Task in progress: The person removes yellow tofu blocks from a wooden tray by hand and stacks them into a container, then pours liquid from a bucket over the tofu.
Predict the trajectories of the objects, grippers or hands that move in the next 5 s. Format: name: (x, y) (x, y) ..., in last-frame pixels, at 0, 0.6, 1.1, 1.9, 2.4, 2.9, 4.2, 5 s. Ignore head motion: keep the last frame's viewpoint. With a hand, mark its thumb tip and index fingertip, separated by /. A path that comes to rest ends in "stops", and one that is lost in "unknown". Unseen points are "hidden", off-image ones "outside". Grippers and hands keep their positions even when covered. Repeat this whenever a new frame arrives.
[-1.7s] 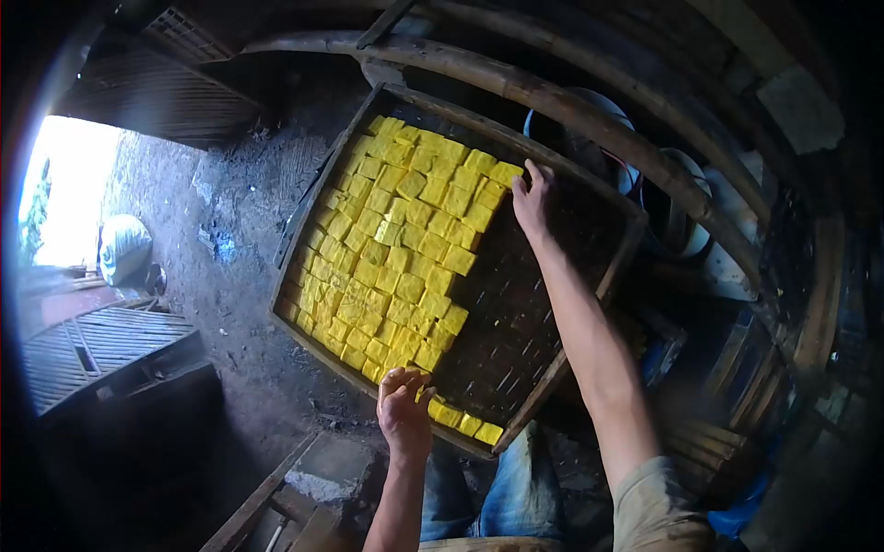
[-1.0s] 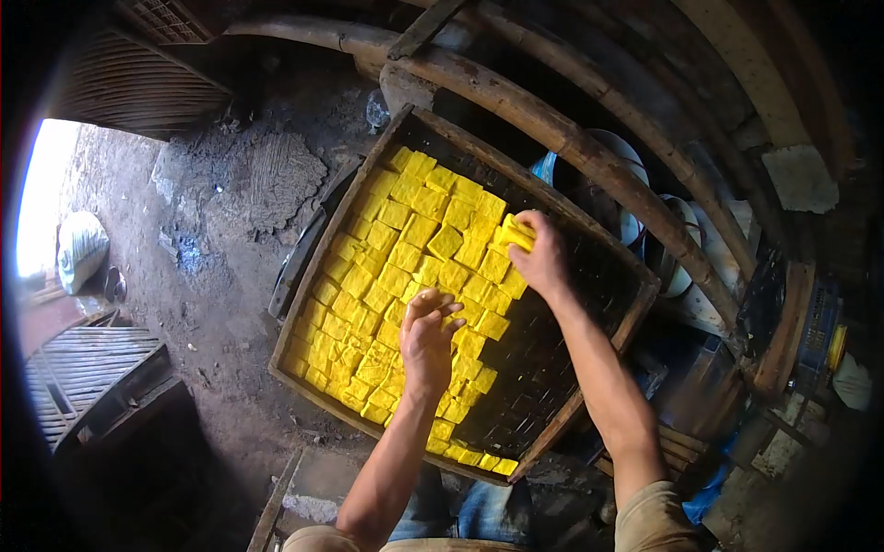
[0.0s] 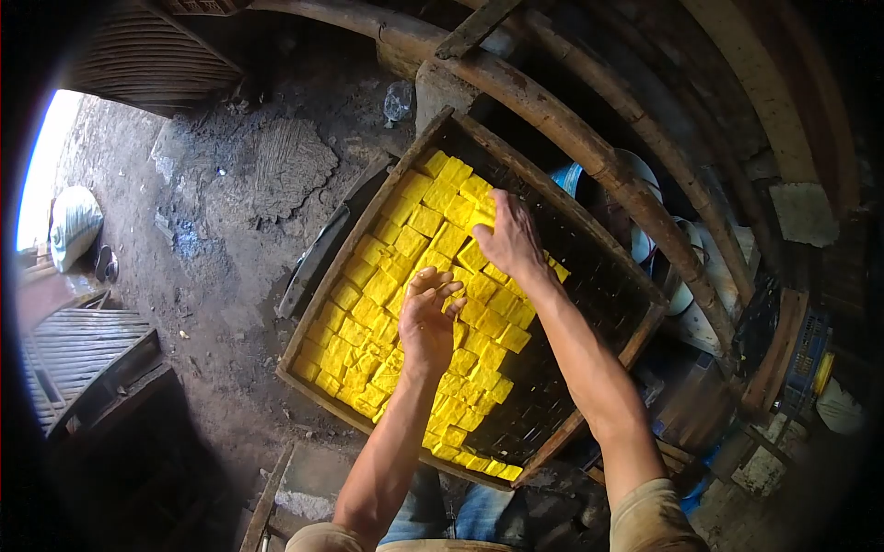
stack of yellow tofu blocks: (486, 210) (486, 318) (449, 342) (412, 336) (405, 309) (455, 356) (420, 375) (429, 371)
left hand: (429, 292)/(432, 270) (476, 300)/(482, 274) (431, 326)/(449, 300) (385, 320)/(400, 305) (381, 299)/(400, 275) (415, 342)/(444, 322) (371, 358)/(412, 336) (390, 337)/(429, 328)
right hand: (476, 222)/(491, 200) (549, 284)/(556, 262) (531, 264)/(535, 241) (510, 247)/(512, 216) (475, 252)/(475, 229) (510, 340)/(518, 304) (496, 286)/(499, 258) (474, 294)/(464, 272)

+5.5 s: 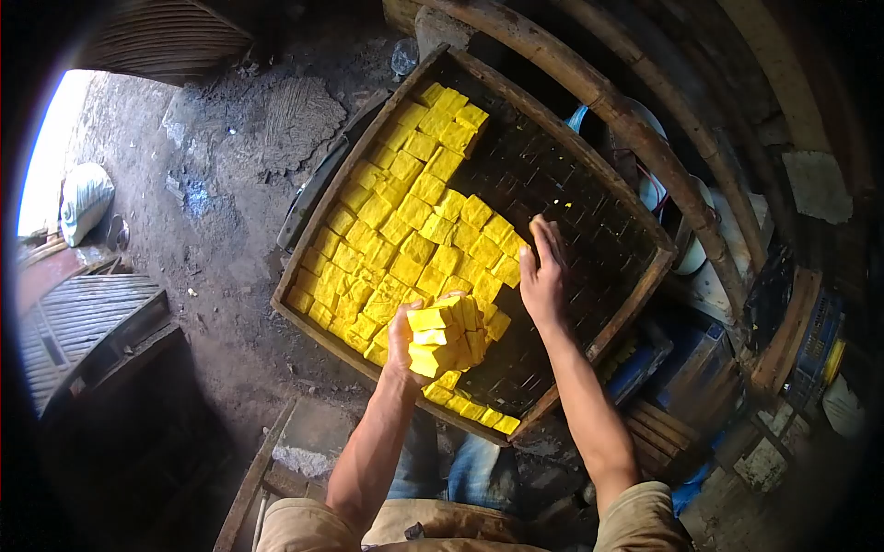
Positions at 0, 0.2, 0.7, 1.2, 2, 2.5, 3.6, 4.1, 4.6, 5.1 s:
stack of yellow tofu blocks: (445, 335) (438, 341) (409, 346) (389, 345) (393, 373) (509, 430) (587, 446) (592, 424) stops
handful of yellow tofu blocks: (514, 248) (507, 261) (488, 245) (462, 231) (431, 220) (617, 395) hidden hidden hidden hidden
left hand: (420, 300)/(464, 295) (406, 305)/(456, 298) (372, 316)/(419, 303) (351, 318)/(399, 303) (346, 343)/(394, 326) (503, 404)/(520, 391) (587, 426)/(598, 423) (588, 392)/(602, 403) (582, 403)/(593, 408) (590, 403)/(596, 406)
right hand: (506, 259)/(516, 233) (509, 264)/(513, 250) (483, 251)/(492, 229) (462, 234)/(473, 206) (423, 237)/(424, 210) (631, 410)/(628, 387) (607, 400)/(613, 375) (617, 425)/(627, 395) (584, 341)/(597, 312) (597, 426)/(605, 396)

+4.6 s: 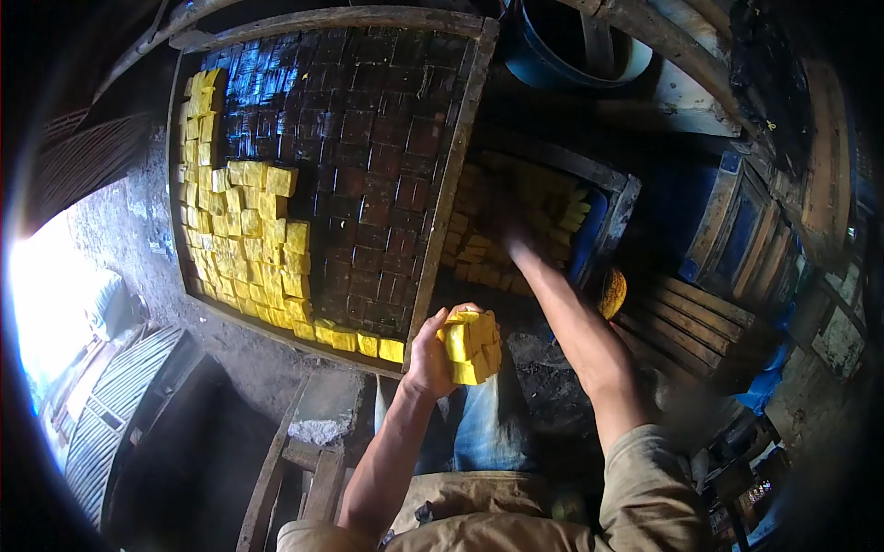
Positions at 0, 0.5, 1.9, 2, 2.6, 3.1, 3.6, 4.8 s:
stack of yellow tofu blocks: hidden hidden hidden hidden (248, 196) (231, 188) (221, 193) (206, 275)
left hand: (442, 307)/(479, 311) (465, 305)/(493, 306) (364, 370)/(381, 352) (337, 364)/(351, 348) (216, 302)/(223, 289) (201, 285)/(207, 273) (195, 274)/(201, 261) (191, 272)/(200, 245)
right hand: (480, 215)/(475, 170) (492, 339)/(505, 288) (534, 264)/(535, 238) (519, 259)/(520, 236) (248, 199)/(242, 184) (231, 194)/(226, 167) (218, 197)/(223, 170) (256, 220)/(249, 196)

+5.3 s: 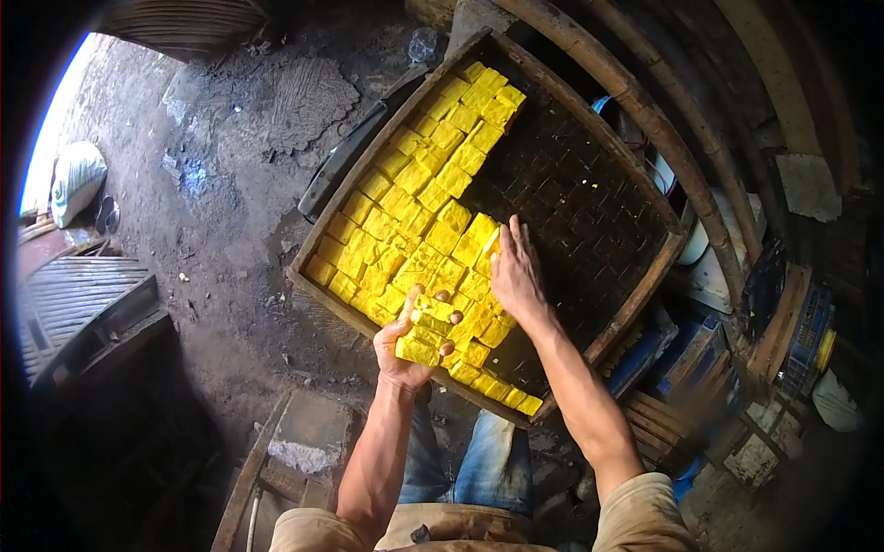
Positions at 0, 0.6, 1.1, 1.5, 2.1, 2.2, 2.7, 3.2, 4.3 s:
stack of yellow tofu blocks: (425, 331) (398, 332) (383, 318) (374, 294) (413, 341) (415, 339) (410, 347) (402, 356) (432, 344)
left hand: (403, 322)/(418, 286) (376, 323)/(390, 285) (360, 312)/(378, 279) (350, 288)/(361, 261) (370, 323)/(411, 297) (369, 322)/(411, 295) (359, 330)/(402, 301) (355, 336)/(394, 310) (405, 310)/(444, 302)
right hand: (491, 253)/(500, 224) (479, 241)/(490, 207) (455, 219)/(466, 200) (435, 244)/(433, 221) (536, 298)/(544, 276) (524, 306)/(531, 282) (511, 289)/(515, 266) (484, 271)/(495, 241) (491, 307)/(471, 266)

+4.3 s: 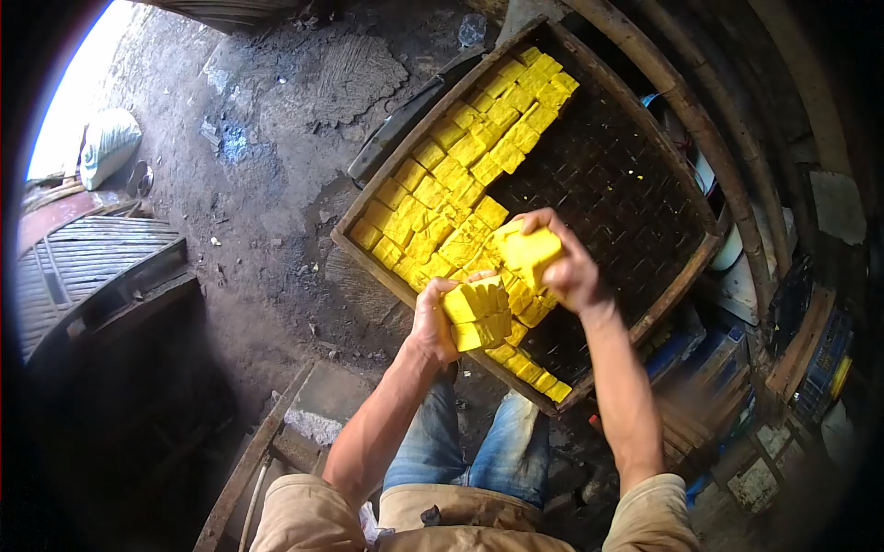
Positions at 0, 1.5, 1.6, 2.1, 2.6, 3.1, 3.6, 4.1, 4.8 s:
stack of yellow tofu blocks: (477, 313) (426, 338) (421, 337) (412, 338) (414, 352) (554, 396) (607, 418) (645, 404) (640, 406)
handful of yellow tofu blocks: hidden (516, 261) (508, 269) (494, 245) (506, 231) (656, 388) (633, 353) hidden hidden
left hand: (453, 276)/(491, 272) (401, 315)/(437, 295) (394, 313)/(435, 293) (379, 315)/(420, 293) (399, 322)/(425, 315) (551, 369)/(562, 357) (612, 392)/(612, 381) (649, 386)/(651, 381) (640, 373)/(656, 385)
right hand: (545, 275)/(527, 233) (519, 271)/(525, 245) (511, 280)/(522, 248) (488, 254)/(504, 223) (495, 257)/(486, 248) (657, 398)/(658, 380) (625, 364)/(628, 350) (643, 375)/(649, 362) (630, 428)/(649, 401)

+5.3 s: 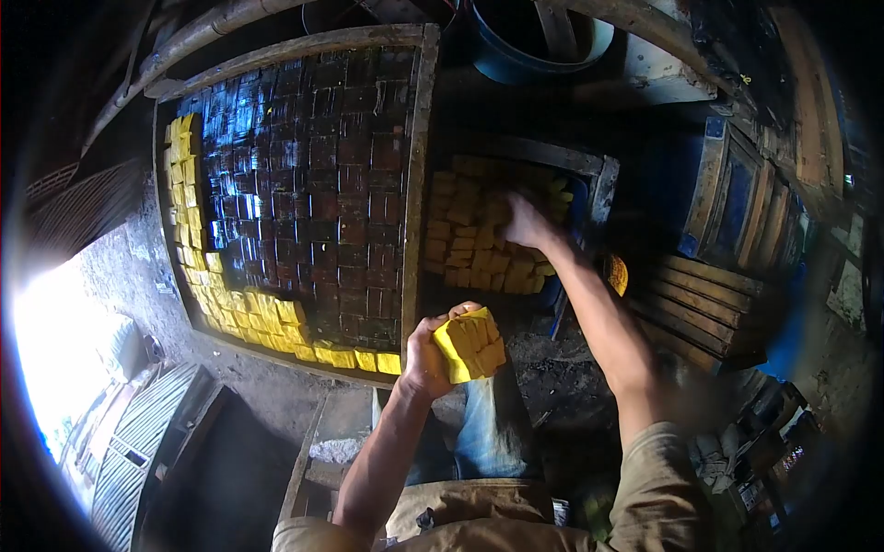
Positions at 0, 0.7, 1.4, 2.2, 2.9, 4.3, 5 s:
stack of yellow tofu blocks: (468, 345) (472, 342) (483, 351) (467, 360) (473, 349) (593, 375) (552, 211)
left hand: (444, 316)/(476, 307) (442, 313)/(478, 303) (466, 304)/(483, 288) (450, 325)/(470, 304) (455, 329)/(470, 302) (551, 239)/(539, 231) (549, 266)/(538, 239)
right hand: (497, 225)/(491, 189) (512, 234)/(515, 207) (526, 232)/(527, 205) (524, 210)/(539, 187) (529, 220)/(539, 204) (623, 382)/(607, 358) (551, 228)/(544, 203)

